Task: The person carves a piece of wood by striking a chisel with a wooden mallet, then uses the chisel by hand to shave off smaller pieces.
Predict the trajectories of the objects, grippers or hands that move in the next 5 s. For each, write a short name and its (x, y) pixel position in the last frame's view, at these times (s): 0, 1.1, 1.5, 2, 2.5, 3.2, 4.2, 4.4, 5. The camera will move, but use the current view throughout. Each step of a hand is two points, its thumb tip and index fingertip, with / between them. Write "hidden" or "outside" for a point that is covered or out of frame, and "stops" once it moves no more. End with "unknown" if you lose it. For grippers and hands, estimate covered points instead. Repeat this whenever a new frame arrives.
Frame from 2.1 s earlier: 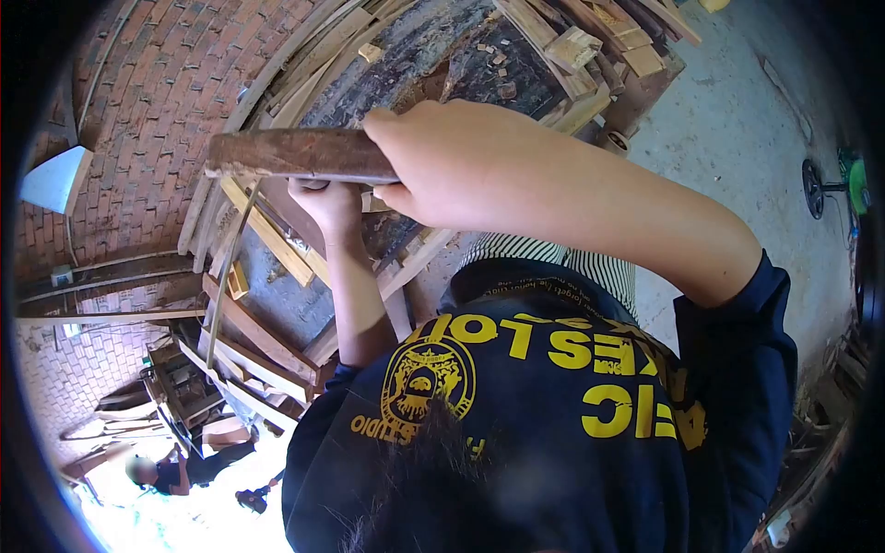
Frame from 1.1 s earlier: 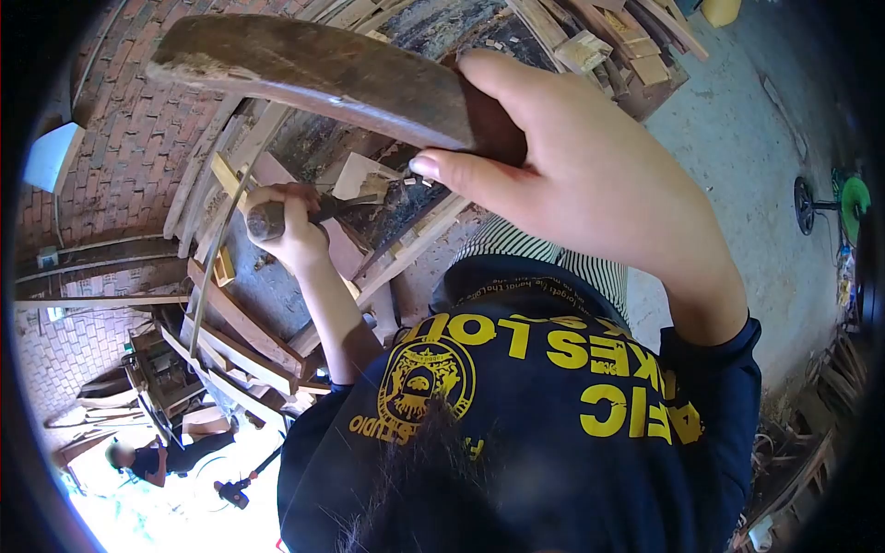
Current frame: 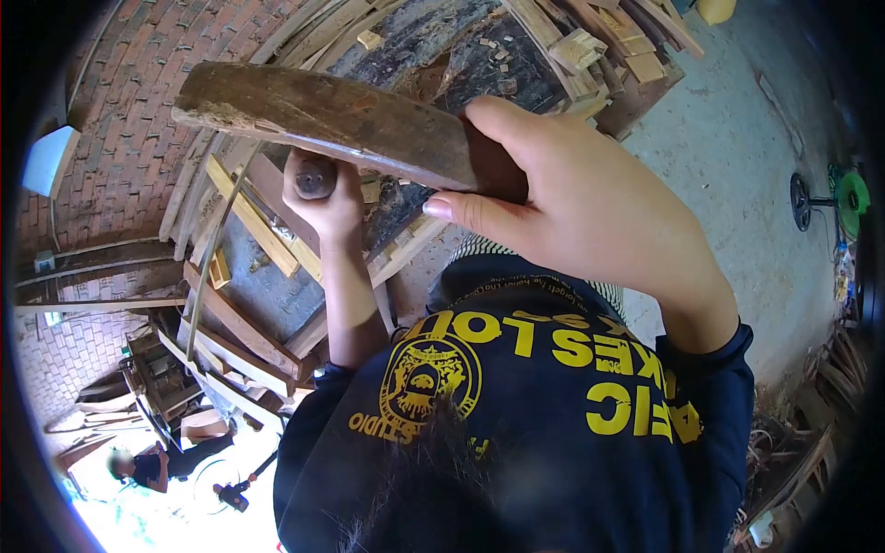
dark wooden mallet stick: (366, 127) (267, 129) (306, 135) (490, 114) (489, 109) (497, 131) (496, 122) stops
wooden-handled chisel: (318, 180) (288, 162) (293, 165) (319, 194) (352, 257) (342, 210) (295, 158) (300, 146) (305, 133)
small pale wood block: (369, 187) (369, 187) (369, 187) (354, 178) (380, 191) (364, 173) (375, 169) stops
left hand: (341, 149)/(332, 143) (324, 125)/(300, 116) (318, 133)/(305, 130) (350, 190)/(302, 174) (356, 188)/(352, 201) (375, 195)/(342, 189) (235, 129)/(252, 143) (245, 109)/(259, 127) (254, 89)/(265, 107)
right hand: (450, 208)/(489, 158) (336, 168)/(369, 130) (366, 176)/(391, 137) (523, 180)/(547, 168) (497, 168)/(521, 138) (426, 240)/(423, 234) (494, 201)/(521, 168) (494, 199)/(517, 167) (506, 196)/(524, 164)

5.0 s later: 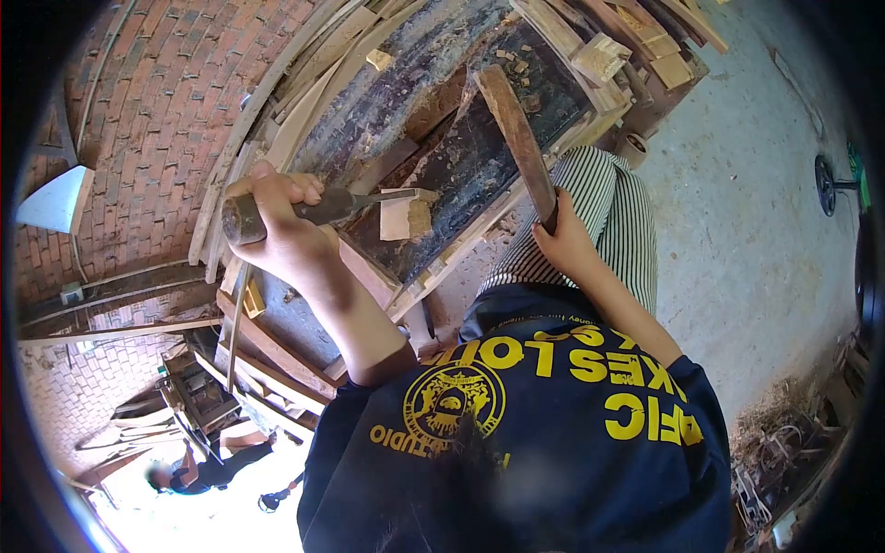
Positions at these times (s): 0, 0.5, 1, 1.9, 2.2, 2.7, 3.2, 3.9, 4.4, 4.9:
dark wooden mallet stick: (519, 141) (518, 141) (516, 140) (513, 141) (478, 91) (211, 300) (174, 250) (197, 283) (261, 256) (294, 287)
wooden-handled chisel: (321, 207) (320, 208) (328, 196) (284, 180) (279, 186) (270, 199) (276, 195) (283, 193) (309, 203) (329, 211)
left hand: (256, 166)/(273, 184) (263, 162)/(277, 186) (281, 144)/(290, 164) (307, 129)/(306, 157) (310, 135)/(308, 162) (313, 146)/(283, 137) (316, 157)/(286, 142) (318, 152)/(303, 142) (316, 155)/(296, 146) (348, 167)/(326, 163)
right hand: (537, 224)/(554, 188) (537, 225)/(553, 190) (544, 222)/(558, 190) (536, 220)/(553, 187) (534, 178)/(536, 125) (329, 371)/(156, 263) (389, 277)/(335, 201) (345, 290)/(254, 224) (435, 256)/(349, 205) (454, 278)/(391, 235)

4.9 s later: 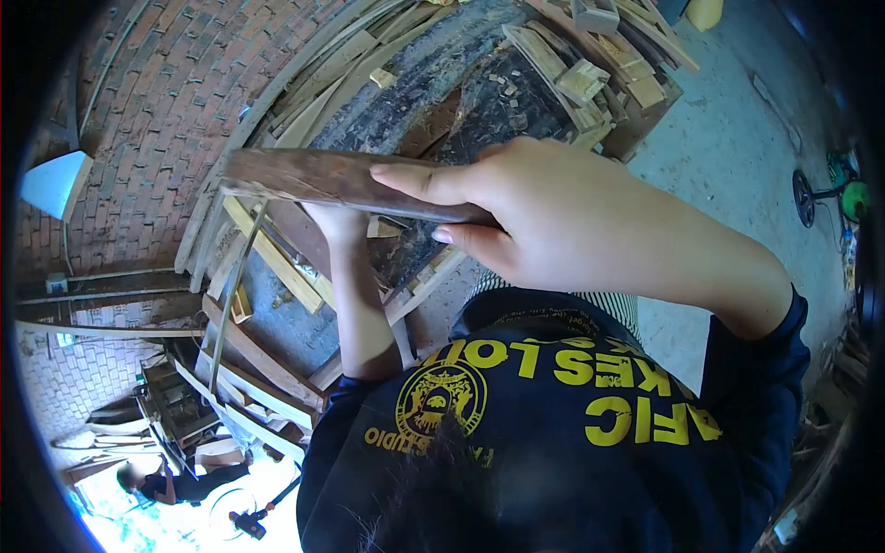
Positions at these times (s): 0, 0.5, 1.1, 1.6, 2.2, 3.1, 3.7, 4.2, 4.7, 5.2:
dark wooden mallet stick: (353, 184) (460, 142) (493, 150) (493, 150) (493, 150) (493, 150) (493, 150) (469, 145) (486, 151) (488, 151)
wooden-handled chisel: (333, 206) (345, 216) (417, 244) (416, 248) (438, 254) (427, 255) (340, 280) (321, 220) (342, 190) (346, 181)
small pale wood block: (383, 227) (375, 213) (437, 218) (475, 226) (493, 233) (482, 227) (431, 180) stops
left hand: (356, 164)/(336, 159) (377, 214)/(351, 219) (449, 243)/(422, 238) (457, 251)/(449, 236) (479, 264)/(468, 243) (466, 252)/(451, 229) (297, 262)/(314, 275) (263, 203)/(280, 214) (295, 143)/(308, 163) (295, 129)/(303, 149)
right hand: (463, 232)/(411, 194) (512, 221)/(505, 171) (464, 218)/(466, 180) (586, 157)/(564, 148) (506, 223)/(501, 204) (506, 254)/(511, 193) (442, 205)/(448, 162) (492, 203)/(510, 155) (513, 228)/(534, 183) (510, 232)/(533, 187)

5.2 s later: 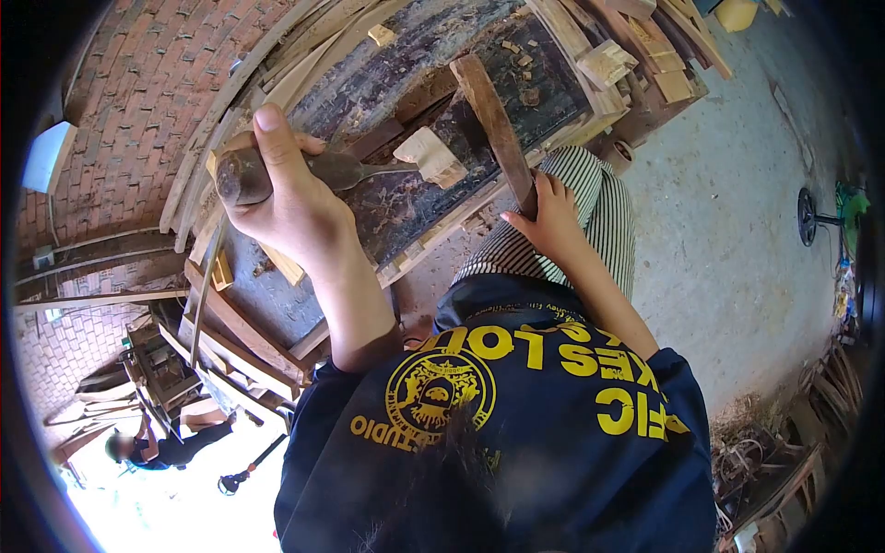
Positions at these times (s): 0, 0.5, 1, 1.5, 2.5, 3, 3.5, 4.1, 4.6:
dark wooden mallet stick: (495, 131) (496, 134) (497, 133) (501, 130) (505, 129) (502, 128) outside hidden (165, 71)
wooden-handled chisel: (321, 171) (327, 152) (336, 138) (335, 141) (343, 137) (316, 104) (309, 94) (321, 95) (319, 136)
left hand: (256, 110)/(270, 131) (311, 105)/(279, 110) (295, 68)/(285, 98) (289, 78)/(285, 100) (295, 81)/(285, 102) (355, 66)/(312, 77) (345, 61)/(308, 68) (356, 58)/(309, 54) (352, 101)/(322, 109)
right hand: (508, 216)/(539, 170) (504, 222)/(531, 176) (504, 215)/(518, 191) (505, 213)/(515, 192) (504, 215)/(514, 193) (515, 204)/(533, 187) (486, 73)/outside (512, 184)/(402, 56) (567, 187)/(458, 30)

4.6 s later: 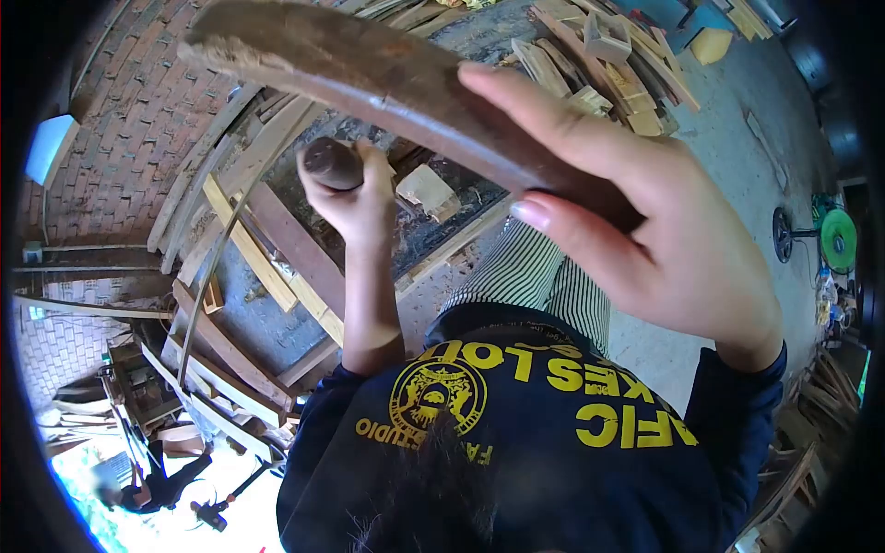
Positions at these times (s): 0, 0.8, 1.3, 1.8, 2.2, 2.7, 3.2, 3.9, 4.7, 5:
dark wooden mallet stick: (408, 100) (462, 110) (435, 143) (419, 187) (463, 131) (548, 98) (544, 105) (546, 104) (405, 133) (426, 87)
wooden-handled chisel: (337, 166) (344, 159) (349, 163) (359, 162) (365, 161) (334, 175) (342, 168) (355, 151) (365, 153) (355, 136)
left hand: (369, 138)/(342, 142) (375, 129)/(344, 134) (404, 130)/(335, 111) (425, 146)/(383, 123) (397, 135)/(364, 131) (358, 138)/(336, 150) (373, 137)/(347, 145) (382, 120)/(350, 119) (405, 115)/(348, 102) (404, 109)/(350, 94)
right hand: (553, 207)/(487, 97) (604, 281)/(612, 126) (602, 266)/(526, 169) (560, 273)/(491, 191) (602, 268)/(552, 137) (678, 294)/(673, 151) (697, 320)/(703, 153) (723, 305)/(723, 106) (528, 217)/(460, 134) (530, 198)/(433, 68)

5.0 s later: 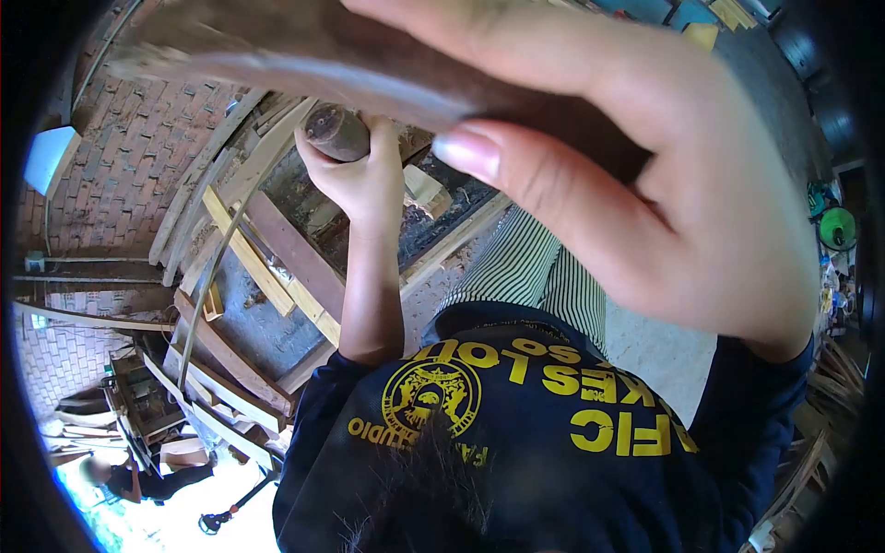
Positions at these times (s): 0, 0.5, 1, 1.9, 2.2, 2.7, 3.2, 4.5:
dark wooden mallet stick: (373, 66) (379, 99) (385, 118) (376, 149) (344, 99) (399, 141) (391, 175) (293, 147)
wooden-handled chisel: (340, 134) (341, 142) (339, 148) (338, 168) (343, 151) (345, 166) hidden (349, 174)
left hand: (384, 108)/(335, 97) (381, 111)/(328, 104) (382, 114)/(327, 107) (389, 130)/(336, 120) (390, 120)/(334, 109) (377, 140)/(349, 139) (396, 154)/(367, 148) (406, 136)/(347, 125)
right hand: (471, 150)/(378, 51) (478, 168)/(396, 79) (499, 195)/(443, 117) (496, 221)/(433, 148) (471, 209)/(400, 123) (506, 224)/(466, 140) (517, 254)/(451, 179) (417, 209)/(325, 119)

